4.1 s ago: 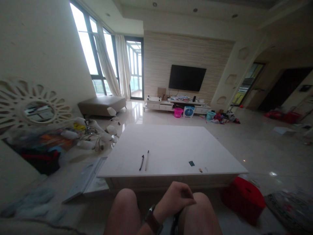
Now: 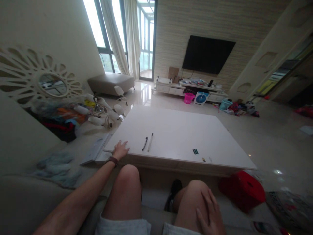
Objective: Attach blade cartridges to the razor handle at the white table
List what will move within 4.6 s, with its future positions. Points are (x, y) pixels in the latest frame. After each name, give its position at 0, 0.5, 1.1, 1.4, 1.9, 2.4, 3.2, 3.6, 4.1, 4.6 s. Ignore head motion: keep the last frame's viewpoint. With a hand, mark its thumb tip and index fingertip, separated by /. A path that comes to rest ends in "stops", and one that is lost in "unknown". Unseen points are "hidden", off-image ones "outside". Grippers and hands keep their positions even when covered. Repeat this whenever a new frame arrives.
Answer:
small green battery: (195, 150) (195, 150) (195, 150) (195, 150) (195, 150) (192, 151) (177, 135) (176, 134) (176, 134) (170, 135)
left hand: (128, 148)/(128, 142) (133, 140)/(130, 135) (174, 137)/(172, 135) (173, 138)/(171, 136) (171, 135)/(171, 135) (163, 130)/(165, 129) (167, 132)/(169, 133) (172, 135)/(172, 136) (169, 136)/(171, 137) (168, 134)/(171, 137)
right hand: (199, 208)/(202, 192) (202, 148)/(212, 140) (193, 138)/(195, 138) (197, 139)/(199, 139) (193, 148)/(192, 149) (192, 153)/(192, 153) (176, 135)/(178, 136) (177, 134)/(177, 135) (176, 134)/(178, 132) (172, 137)/(170, 135)

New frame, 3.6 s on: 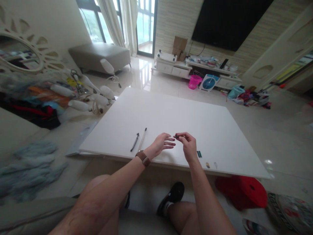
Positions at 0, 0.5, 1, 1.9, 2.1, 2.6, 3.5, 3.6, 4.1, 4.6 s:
small green battery: (177, 136) (177, 135) (168, 137) (169, 137) (169, 138) (168, 138) (163, 133) stops
small green battery: (199, 152) (199, 152) (199, 152) (199, 152) (199, 152) (199, 152) (194, 151) (191, 151) (174, 149) (173, 138)
left hand: (171, 136)/(171, 137) (166, 137)/(169, 138) (166, 135)/(169, 138) (168, 137)/(169, 137) (168, 137)/(169, 137) (169, 137)/(169, 138) (163, 132)/(165, 133) (162, 131)/(165, 133) (163, 133)/(166, 135) (162, 131)/(164, 131)
right hand: (179, 136)/(178, 137) (177, 136)/(180, 133) (170, 140)/(169, 138) (175, 139)/(173, 137) (174, 139)/(172, 137) (172, 139)/(170, 138) (180, 152)/(184, 148) (178, 153)/(180, 148) (177, 154)/(173, 150) (175, 137)/(176, 138)

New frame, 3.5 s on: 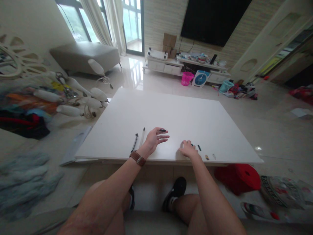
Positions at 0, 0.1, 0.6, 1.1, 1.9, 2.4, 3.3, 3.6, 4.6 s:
small green battery: (162, 131) (162, 130) (163, 131) (162, 130) (166, 133) (165, 132) (157, 124) (160, 126) (164, 128)
small green battery: (193, 146) (190, 146) (174, 145) (172, 135) (167, 136) (167, 135) (157, 128) (159, 128) (166, 131)
small green battery: (200, 148) (200, 148) (200, 148) (200, 148) (200, 148) (200, 148) (180, 140) (176, 138) (168, 134)
left hand: (162, 129)/(164, 130) (161, 129)/(164, 130) (163, 131)/(165, 132) (161, 128)/(163, 128) (166, 133)/(168, 133) (167, 135)/(167, 132) (158, 127)/(159, 124) (158, 126)/(160, 124) (166, 134)/(166, 126)
right hand: (180, 148)/(183, 143) (178, 149)/(179, 144) (177, 150)/(173, 147) (175, 134)/(175, 134) (168, 137)/(166, 137) (171, 135)/(170, 134) (190, 148)/(189, 145) (178, 139)/(176, 138) (167, 137)/(169, 128)

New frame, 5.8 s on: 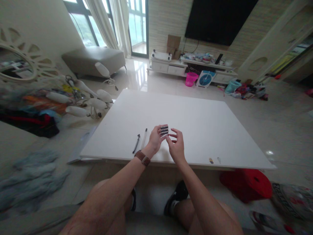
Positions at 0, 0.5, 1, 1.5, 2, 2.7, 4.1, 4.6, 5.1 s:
small green battery: (164, 128) (174, 132) (174, 132) (166, 131) (164, 130) (160, 135) (159, 136) (159, 139) (159, 141)
small green battery: (164, 131) (172, 134) (171, 135) (166, 134) (163, 134) (160, 139) (159, 140) (159, 142) (158, 145)
small green battery: (165, 134) (170, 137) (169, 138) (165, 138) (161, 138) (158, 143) (158, 144) (158, 146) (158, 148)
left hand: (161, 126)/(166, 126) (165, 129)/(170, 129) (155, 127)/(163, 125) (156, 125)/(172, 124) (152, 119)/(171, 117) (152, 119)/(170, 117) (152, 119)/(169, 118) (158, 122)/(171, 122) (166, 132)/(172, 127)
right hand: (167, 136)/(171, 130) (178, 134)/(176, 132) (172, 136)/(173, 130) (165, 138)/(168, 130) (163, 142)/(169, 129) (161, 146)/(166, 133) (161, 146)/(164, 134) (159, 147)/(160, 137) (159, 149)/(159, 140)

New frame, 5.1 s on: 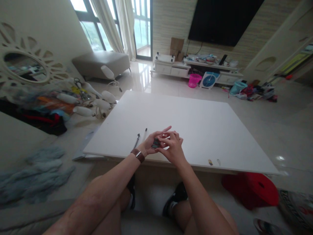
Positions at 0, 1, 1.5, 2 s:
small green battery: (156, 140) (167, 134) hidden hidden
small green battery: (156, 144) (168, 137) hidden hidden
small green battery: (155, 146) (167, 140) hidden hidden
left hand: (163, 132)/(170, 127) (170, 138)/(169, 136) (122, 122)/(120, 121) (110, 137)/(104, 138)
right hand: (157, 148)/(157, 139) (165, 141)/(168, 134) (155, 147)/(155, 141) (142, 161)/(138, 156)

